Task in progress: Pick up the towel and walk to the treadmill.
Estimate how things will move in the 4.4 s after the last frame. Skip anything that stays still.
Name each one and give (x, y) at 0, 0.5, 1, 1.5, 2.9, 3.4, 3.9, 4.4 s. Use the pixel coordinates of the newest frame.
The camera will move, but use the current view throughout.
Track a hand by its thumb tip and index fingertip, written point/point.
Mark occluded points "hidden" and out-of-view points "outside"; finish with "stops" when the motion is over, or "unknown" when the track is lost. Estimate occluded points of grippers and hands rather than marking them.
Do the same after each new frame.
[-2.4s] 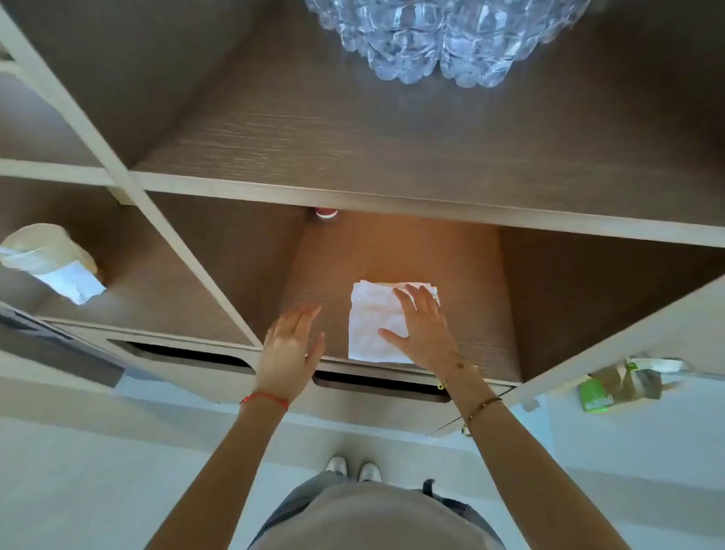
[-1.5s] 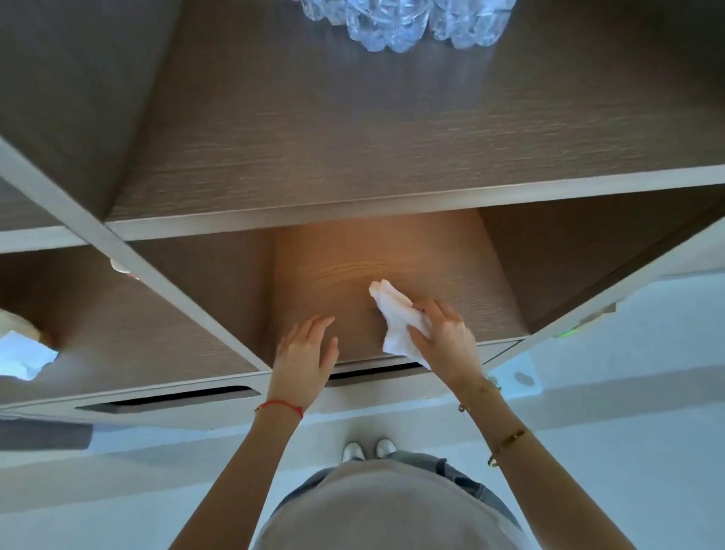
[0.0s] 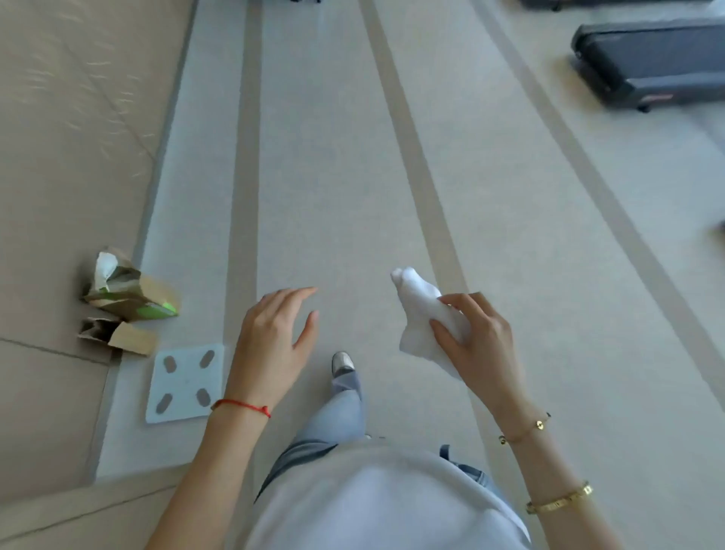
small white towel: (431, 322) (516, 181) (572, 114) (672, 47) outside outside outside outside
left hand: (307, 315)/(311, 294) (424, 149)/(429, 140) (504, 80)/(507, 80) (608, 15)/(605, 19) outside outside outside outside
right hand: (438, 326)/(440, 308) (519, 191)/(525, 178) (576, 121)/(582, 114) (676, 53)/(682, 48) outside outside outside outside

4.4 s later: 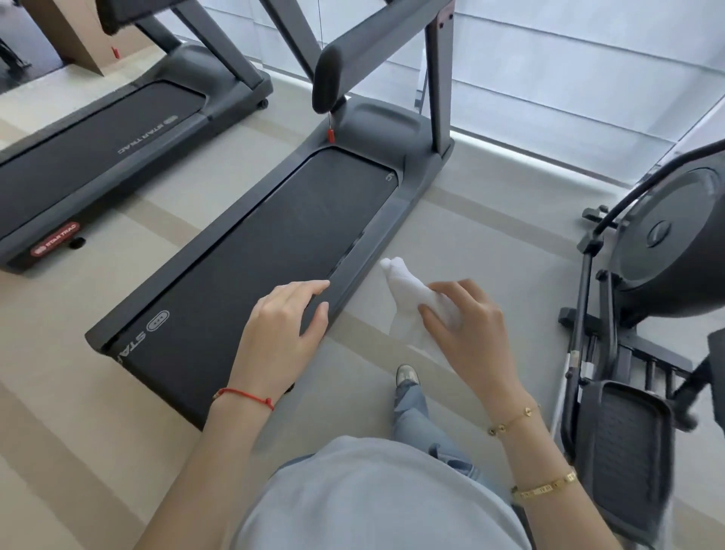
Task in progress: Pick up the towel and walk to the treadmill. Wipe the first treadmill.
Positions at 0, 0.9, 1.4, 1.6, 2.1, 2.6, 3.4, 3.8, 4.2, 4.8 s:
small white towel: (415, 304) (412, 42) (354, 10) (356, 13) (360, 34) (343, 46) (338, 50) (341, 44) (357, 31) (386, 14)
left hand: (321, 307)/(325, 287) (348, 70)/(340, 56) (328, 47)/(322, 50) (329, 50)/(323, 52) (327, 52)/(320, 52) (320, 65)/(316, 58) (323, 72)/(314, 64) (327, 72)/(314, 64) (330, 58)/(315, 57) (363, 18)/(359, 28)
right hand: (426, 309)/(429, 295) (419, 39)/(415, 23) (356, 11)/(349, 4) (352, 17)/(337, 16) (358, 24)/(344, 29) (334, 31)/(325, 49) (328, 35)/(338, 48) (330, 25)/(340, 42) (350, 13)/(360, 28) outside/(386, 11)

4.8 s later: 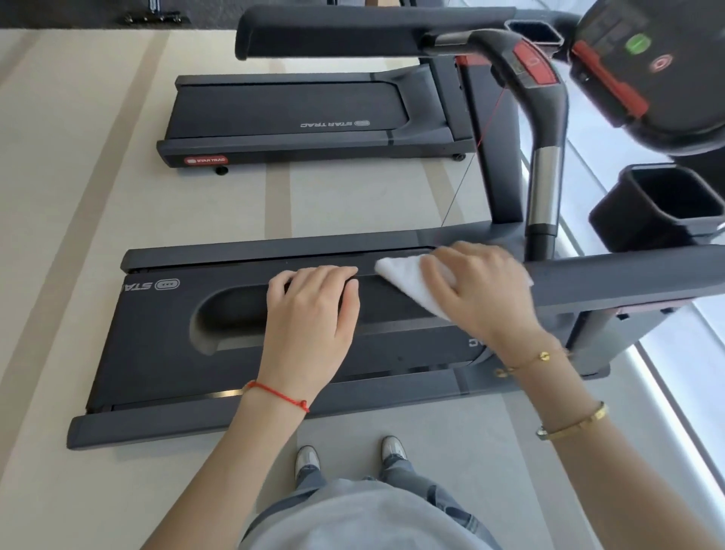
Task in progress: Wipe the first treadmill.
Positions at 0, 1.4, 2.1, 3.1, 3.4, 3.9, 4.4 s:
small white towel: (436, 282) (377, 290) (277, 294) (386, 292) (496, 282) (652, 262) (651, 271)
left hand: (347, 281)/(353, 278) (240, 292)/(246, 279) (203, 304)/(219, 285) (307, 295)/(315, 279) (390, 287)/(393, 273) (558, 265)/(551, 262) (564, 261)/(556, 262)
right hand: (439, 252)/(447, 276) (373, 269)/(380, 276) (267, 272)/(288, 286) (380, 287)/(385, 266) (503, 272)/(501, 260) (681, 236)/(662, 250) (659, 255)/(642, 245)

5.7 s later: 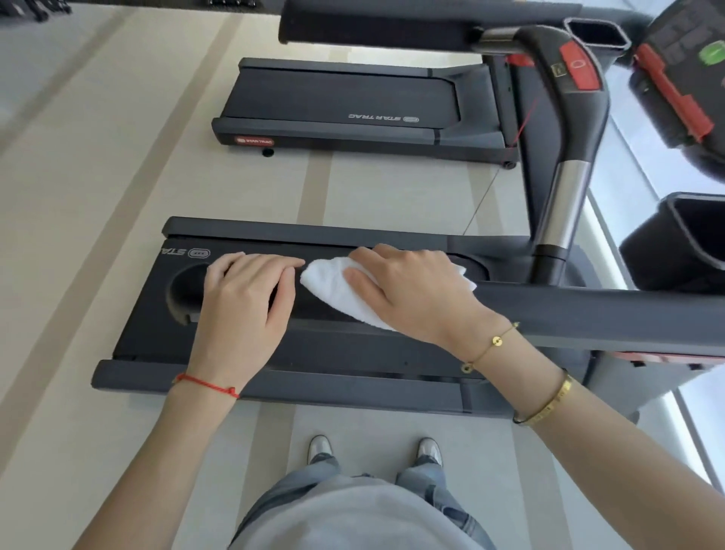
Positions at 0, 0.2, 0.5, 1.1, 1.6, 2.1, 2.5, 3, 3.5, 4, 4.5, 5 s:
small white towel: (365, 290) (298, 287) (308, 289) (265, 283) (266, 286) (275, 286) (309, 280) (418, 296) (629, 313) outside outside outside
left hand: (280, 268)/(295, 271) (205, 264)/(227, 264) (190, 269)/(210, 252) (182, 273)/(211, 253) (194, 277)/(211, 253) (206, 282)/(216, 256) (209, 279)/(218, 255) (292, 270)/(307, 268) (521, 294)/(515, 285) (677, 298)/(663, 289) (695, 243)/(668, 217) (706, 237)/(667, 201)
right hand: (352, 265)/(359, 259) (278, 269)/(292, 258) (296, 264)/(307, 260) (254, 257)/(271, 259) (255, 269)/(266, 257) (272, 266)/(285, 263) (323, 257)/(329, 284) (418, 285)/(424, 263) (644, 300)/(634, 284) outside outside outside/(719, 190)

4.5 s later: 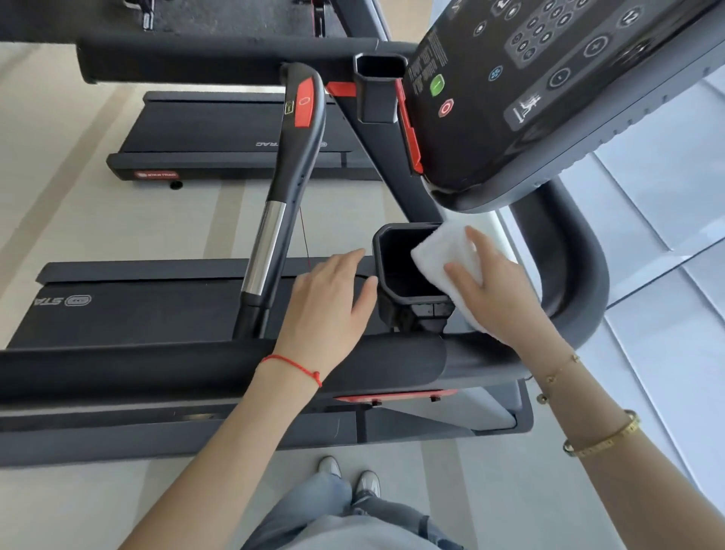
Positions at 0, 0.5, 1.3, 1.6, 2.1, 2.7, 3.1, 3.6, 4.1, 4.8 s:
small white towel: (455, 266) (428, 250) (425, 248) (447, 265) (443, 258) (430, 250) (430, 254) (452, 275) (457, 275) (437, 304)
left hand: (372, 277)/(363, 248) (387, 268)/(369, 231) (387, 261)/(375, 233) (389, 261)/(378, 233) (387, 263)/(380, 238) (386, 260)/(376, 232) (389, 260)/(376, 233) (389, 262)/(376, 234) (388, 265)/(383, 238) (369, 260)/(372, 242)
right hand: (449, 263)/(467, 226) (432, 252)/(414, 217) (429, 241)/(405, 208) (445, 258)/(446, 211) (440, 249)/(438, 210) (429, 239)/(410, 207) (430, 240)/(414, 206) (447, 268)/(457, 242) (458, 272)/(464, 263) (412, 307)/(403, 286)

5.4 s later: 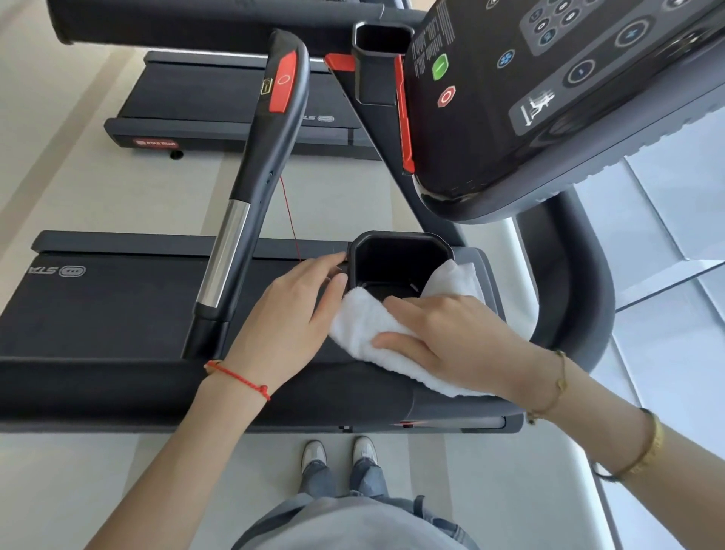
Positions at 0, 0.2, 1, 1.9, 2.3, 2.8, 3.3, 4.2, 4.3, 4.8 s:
small white towel: (410, 329) (429, 323) (432, 311) (385, 267) (380, 263) (393, 264) (439, 290) (448, 295) (455, 296) (411, 325)
left hand: (337, 275)/(348, 252) (338, 274)/(344, 250) (356, 281)/(353, 245) (361, 282)/(355, 253) (361, 279)/(354, 247) (361, 279)/(350, 240) (362, 279)/(349, 237) (361, 280)/(348, 239) (361, 281)/(348, 240) (348, 266)/(349, 242)
right hand: (380, 328)/(414, 331) (412, 330)/(429, 328) (436, 313)/(454, 255) (384, 254)/(360, 222) (362, 269)/(361, 218) (380, 264)/(380, 218) (425, 290)/(449, 289) (451, 299)/(444, 280) (466, 307)/(452, 270) (390, 339)/(391, 321)

